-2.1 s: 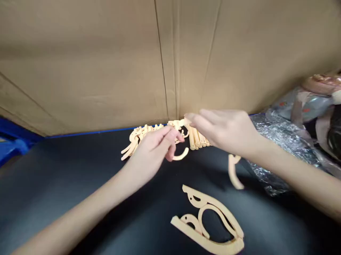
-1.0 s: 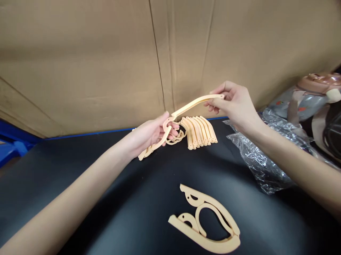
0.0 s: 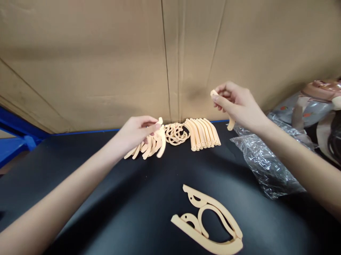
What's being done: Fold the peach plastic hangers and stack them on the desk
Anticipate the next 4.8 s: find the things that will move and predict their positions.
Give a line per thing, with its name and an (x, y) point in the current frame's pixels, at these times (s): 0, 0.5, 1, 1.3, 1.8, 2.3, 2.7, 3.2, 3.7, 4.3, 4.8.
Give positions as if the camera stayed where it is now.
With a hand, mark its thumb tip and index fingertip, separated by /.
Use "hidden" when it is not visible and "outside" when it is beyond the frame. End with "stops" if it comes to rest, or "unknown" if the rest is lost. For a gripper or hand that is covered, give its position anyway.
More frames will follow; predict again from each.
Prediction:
peach folding plastic hanger: (211, 221) (211, 221) (211, 221) (212, 219) (212, 190) (219, 197) (249, 172) (226, 168) (181, 127) (169, 146) (165, 167)
peach curved hanger arm: (224, 110) (209, 131) (211, 130) (211, 130) hidden hidden hidden hidden hidden hidden hidden
peach notched hanger end piece: hidden hidden hidden hidden hidden (183, 185) (176, 169) (143, 151) hidden hidden hidden
left hand: (164, 125)/(162, 128) (187, 171)/(189, 164) (193, 192)/(199, 184) (199, 192)/(196, 195) (194, 161)/(190, 154) (187, 153)/(184, 170) (176, 148)/(174, 160) (153, 119)/(148, 118) (178, 140)/(182, 134) (185, 152)/(187, 154) (187, 140)/(182, 156)
right hand: (212, 97)/(213, 99) (215, 139)/(210, 140) (215, 141)/(209, 143) (216, 138)/(208, 140) (196, 170)/(195, 168) (201, 157)/(194, 152) (215, 122)/(211, 137) (216, 112)/(212, 112) (205, 121)/(207, 118) (204, 131)/(204, 138) (215, 122)/(213, 119)

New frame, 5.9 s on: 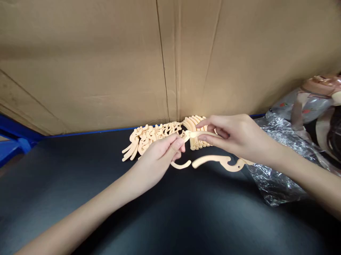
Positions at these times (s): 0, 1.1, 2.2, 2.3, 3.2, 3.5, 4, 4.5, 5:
peach folding plastic hanger: (208, 145) (187, 132) (225, 109) (216, 110) (213, 130) hidden hidden hidden hidden
clear plastic bag: (282, 159) (282, 159) (282, 159) (282, 159) (282, 159) (282, 159) (284, 142) (284, 138) (282, 151)
left hand: (182, 138)/(182, 155) (181, 131)/(181, 143) (145, 123)/(144, 129) (143, 126)/(142, 131) (148, 164)/(151, 138) (150, 158)/(152, 132) (185, 218)/(192, 177) (180, 209)/(183, 178) (173, 198)/(176, 172)
right hand: (199, 137)/(200, 134) (210, 117)/(223, 113) (223, 99)/(227, 100) (219, 111)/(222, 110) (226, 131)/(219, 130) (265, 173)/(257, 145) (252, 165)/(246, 141) (234, 137)/(239, 124) (195, 204)/(185, 168)

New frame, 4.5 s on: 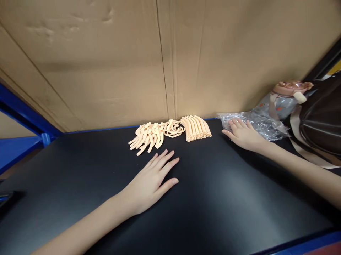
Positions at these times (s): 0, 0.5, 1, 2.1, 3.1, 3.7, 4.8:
clear plastic bag: (258, 126) (253, 131) stops
peach notched hanger end piece: hidden hidden hidden hidden (140, 141) (139, 135) (181, 163)
left hand: (176, 181)/(179, 160) (171, 173)/(174, 156) (171, 174)/(175, 157) (161, 158)/(162, 159) (144, 143)/(138, 148) (137, 140)/(136, 142) (166, 162)/(166, 166)
right hand: (223, 131)/(228, 121) (188, 176)/(181, 152) (190, 178)/(181, 156) (191, 178)/(182, 156) (191, 177)/(182, 157) (191, 176)/(183, 156) (195, 162)/(194, 165)

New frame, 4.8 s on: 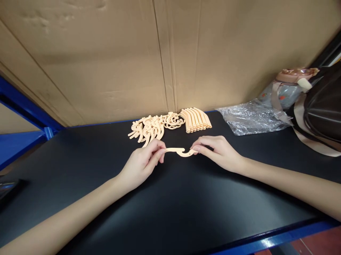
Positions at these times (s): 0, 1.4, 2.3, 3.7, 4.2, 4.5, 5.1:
peach notched hanger end piece: (179, 151) (177, 158) (177, 163) (191, 172) (191, 172) (191, 172) (181, 160)
peach notched hanger end piece: hidden hidden (144, 138) (177, 152) (182, 157) (184, 153) (181, 162)
left hand: (164, 151)/(164, 155) (171, 163)/(168, 165) (146, 146)/(140, 149) (165, 159)/(163, 163) (170, 166)/(166, 169) (187, 184)/(181, 166) (172, 170)/(180, 157)
right hand: (194, 149)/(193, 153) (191, 153)/(188, 152) (191, 154)/(185, 154) (192, 152)/(187, 145) (194, 151)/(195, 151) (195, 150)/(197, 151) (194, 163)/(199, 163)

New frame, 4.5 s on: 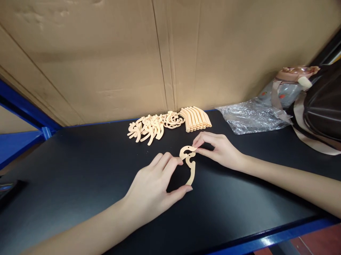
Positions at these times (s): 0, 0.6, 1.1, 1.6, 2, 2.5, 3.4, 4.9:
peach notched hanger end piece: (191, 171) (181, 160) (181, 153) (183, 153) (180, 155) (182, 154) (180, 157) (179, 159)
peach notched hanger end piece: (184, 152) (181, 162) (183, 150) (183, 150) (181, 151) (182, 151) (180, 153) (178, 154)
left hand: (188, 183)/(181, 166) (172, 169)/(180, 157) (164, 165)/(182, 154) (172, 165)/(182, 159) (171, 164)/(181, 154) (171, 163)/(183, 158) (172, 164)/(174, 161) (153, 159)/(172, 154)
right hand: (195, 150)/(197, 151) (194, 162)/(199, 163) (196, 148)/(196, 151) (194, 149)/(194, 151) (192, 150)/(192, 151) (192, 151)/(192, 151) (192, 152)/(191, 150) (183, 125)/(185, 123)

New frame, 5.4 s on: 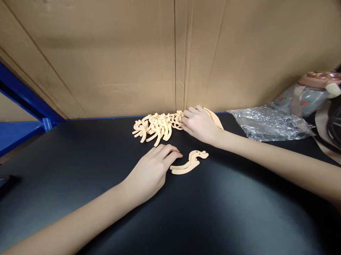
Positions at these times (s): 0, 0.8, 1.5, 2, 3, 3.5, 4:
peach hanger hook: (181, 123) (209, 132) (220, 167) stops
peach hanger hook: hidden (187, 132) (187, 132) (185, 132) (180, 110) (183, 119) hidden
left hand: (160, 162)/(181, 159) (162, 162)/(181, 158) (189, 182)/(199, 165) (189, 181)/(195, 168) (189, 182)/(194, 170) (188, 180)/(195, 169) (185, 170)/(191, 164)
right hand: (183, 121)/(184, 125) (214, 137)/(218, 140) (237, 178)/(238, 182) (192, 134)/(191, 133) (176, 108)/(181, 112) (209, 102)/(211, 109) (227, 125)/(222, 119)

